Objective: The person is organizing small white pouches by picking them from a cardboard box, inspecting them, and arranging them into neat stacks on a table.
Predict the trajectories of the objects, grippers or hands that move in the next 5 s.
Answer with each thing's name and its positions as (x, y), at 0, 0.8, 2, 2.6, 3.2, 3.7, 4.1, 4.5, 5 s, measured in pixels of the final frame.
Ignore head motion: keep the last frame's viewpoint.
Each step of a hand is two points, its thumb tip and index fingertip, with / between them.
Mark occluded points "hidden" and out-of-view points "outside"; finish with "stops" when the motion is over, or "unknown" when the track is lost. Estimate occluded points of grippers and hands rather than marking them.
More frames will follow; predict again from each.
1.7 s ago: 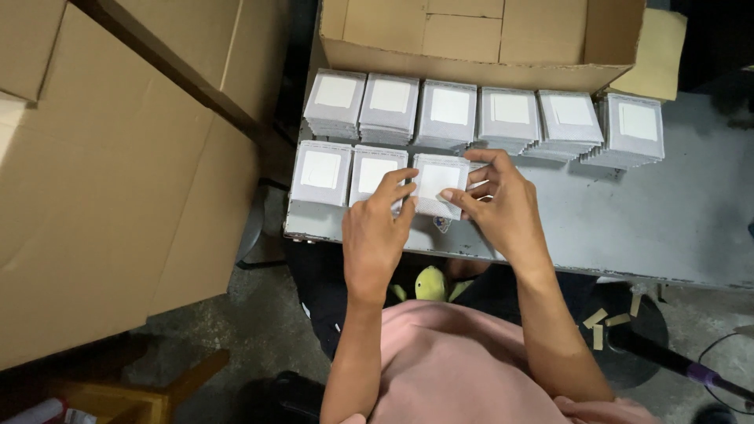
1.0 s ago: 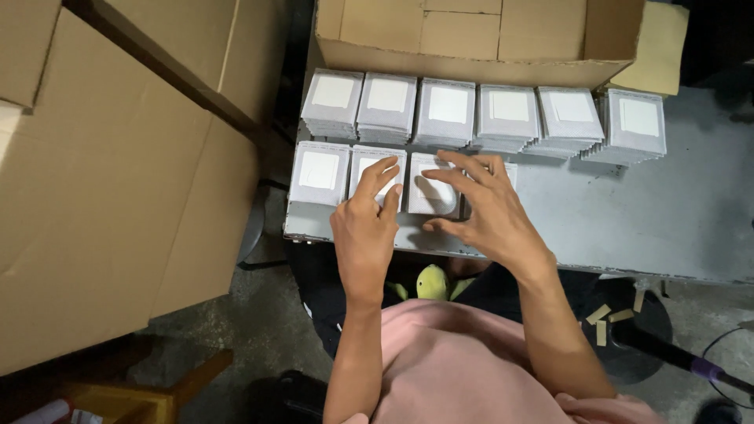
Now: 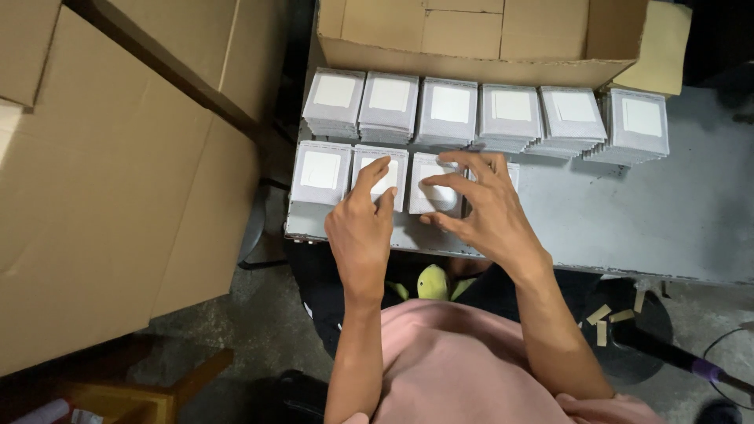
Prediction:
small white pouch: hidden hidden outside outside outside outside (513, 137) (518, 227) (498, 295)
left hand: (390, 192)/(388, 163) (391, 197)/(386, 168) (397, 15)/(395, 58) (337, 5)/outside (360, 1)/outside outside (473, 131)/(456, 132) (470, 178)/(462, 189) (451, 221)/(460, 238)
right hand: (432, 216)/(424, 184) (427, 215)/(420, 190) (531, 36)/(541, 74) (416, 0)/outside outside outside (467, 167)/(476, 144) (475, 226)/(481, 176) (493, 209)/(480, 224)

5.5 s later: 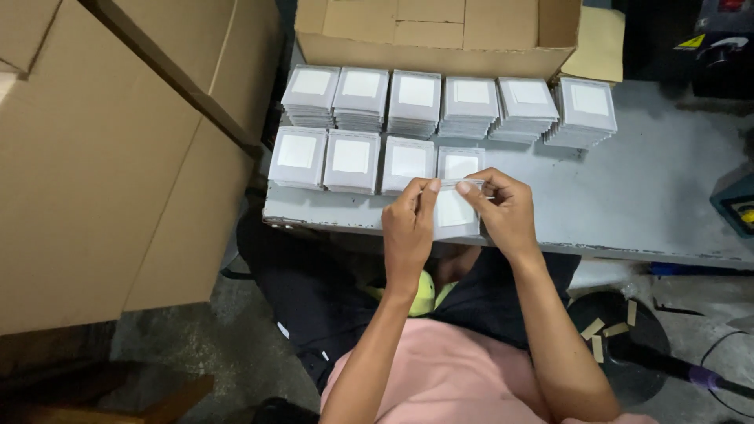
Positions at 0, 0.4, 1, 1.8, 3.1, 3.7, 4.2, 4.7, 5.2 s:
small white pouch: (455, 208) (469, 181) (474, 176) (471, 168) (470, 189) (466, 192) (469, 188) (471, 181) (483, 183)
left hand: (430, 180)/(440, 203) (448, 180)/(444, 180) (458, 185)/(448, 179) (471, 195)/(452, 182) (464, 178)/(459, 181) (453, 176)/(456, 180) (458, 185)/(455, 186) (459, 182)/(442, 177) (461, 179)/(441, 159)
right hand: (462, 184)/(463, 187) (463, 191)/(471, 178) (489, 172)/(486, 180) (481, 183)/(488, 165) (473, 191)/(477, 188) (478, 184)/(476, 179) (479, 178)/(480, 171) (470, 192)/(494, 146) (476, 199)/(490, 186)

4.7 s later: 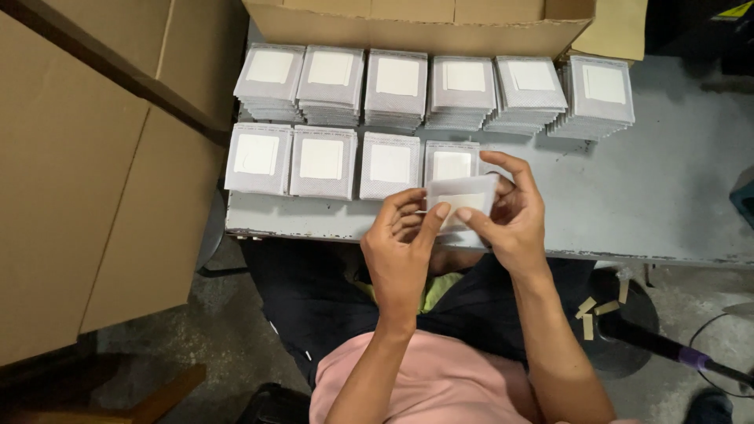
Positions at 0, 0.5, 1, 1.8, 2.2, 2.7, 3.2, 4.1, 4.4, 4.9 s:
small white pouch: (459, 206) (472, 209) (474, 199) (470, 185) (441, 169) (396, 164) stops
left hand: (444, 205)/(425, 195) (447, 204)/(422, 178) (451, 209)/(430, 189) (427, 218)/(408, 205) (365, 221)/(362, 214) (361, 223)/(358, 218) (356, 223)/(355, 217) (361, 227)/(360, 218) (346, 218)/(343, 211) (281, 16)/outside
right hand: (458, 210)/(488, 154) (466, 215)/(483, 199) (460, 215)/(487, 144) (477, 192)/(496, 151) (440, 180)/(454, 152) (391, 174)/(422, 138) (385, 176)/(407, 148) (384, 211)/(389, 178) (467, 195)/(474, 183) (469, 93)/(468, 73)

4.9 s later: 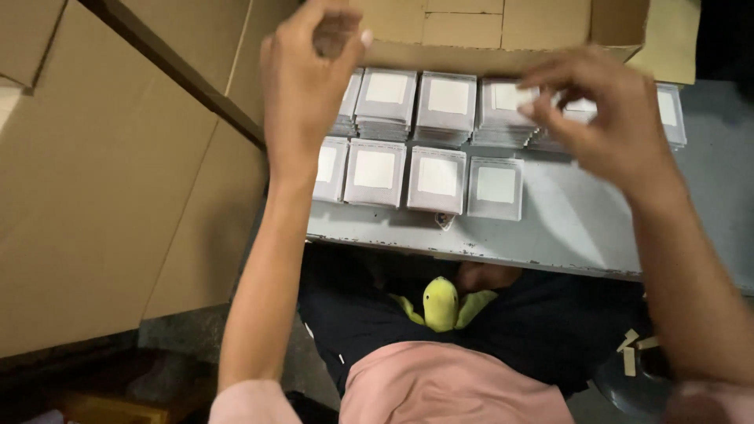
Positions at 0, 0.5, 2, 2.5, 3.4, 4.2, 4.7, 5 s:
small white pouch: hidden outside outside (514, 85) (499, 117) (496, 91) (479, 112) (458, 118)
left hand: (364, 37)/(362, 21) outside outside (501, 47)/(502, 65) (506, 113)/(488, 116) (486, 101)/(484, 116) (484, 140)/(472, 158) (471, 154)/(462, 159)
right hand: (525, 105)/(525, 87) (442, 10)/(442, 1) outside/(479, 6) (542, 47)/(537, 53) (509, 91)/(502, 86) (493, 105)/(487, 105) (498, 95)/(523, 121) (472, 143)/(482, 136)

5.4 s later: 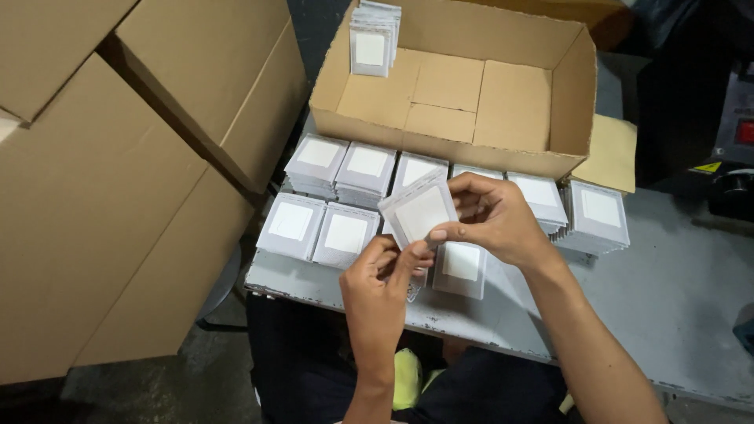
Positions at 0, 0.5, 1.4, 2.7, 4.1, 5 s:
small white pouch: (421, 212) (413, 208) (408, 222) (419, 257) (419, 240) (402, 247)
left hand: (424, 242)/(421, 251) (395, 234)/(406, 244) (381, 242)/(389, 244) (394, 246)/(395, 244) (412, 244)/(400, 237) (388, 240)/(351, 211)
right hand: (431, 236)/(434, 203) (433, 237)/(432, 210) (430, 213)/(420, 220) (421, 232)/(420, 206) (420, 213)/(425, 196) (417, 259)/(405, 239)

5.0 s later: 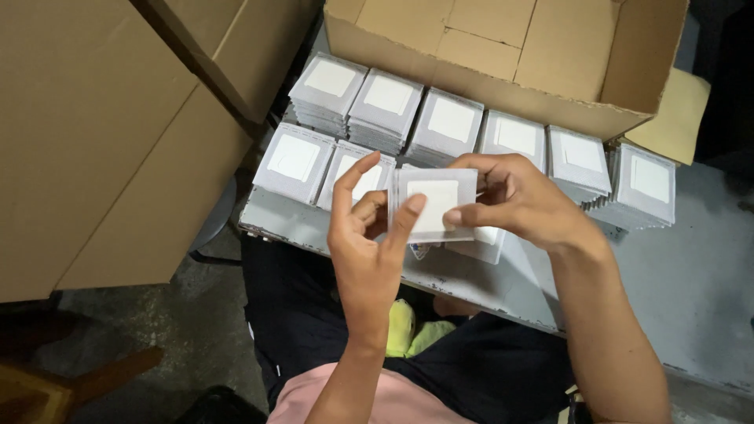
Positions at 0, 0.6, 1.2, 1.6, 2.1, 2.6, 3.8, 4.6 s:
small white pouch: (434, 205) (440, 179) (437, 169) (437, 164) (432, 189) (441, 175) (464, 169) (481, 238)
left hand: (423, 197)/(377, 156) (436, 208)/(380, 160) (432, 208)/(392, 176) (429, 204)/(394, 183) (408, 205)/(405, 203) (426, 211)/(401, 190) (416, 215)/(406, 198) (389, 282)/(394, 269)
right hand: (446, 220)/(434, 195) (455, 186)/(455, 171) (455, 183)/(460, 125) (448, 195)/(459, 107) (448, 199)/(449, 182) (446, 208)/(448, 174) (477, 176)/(483, 168) (497, 244)/(520, 217)

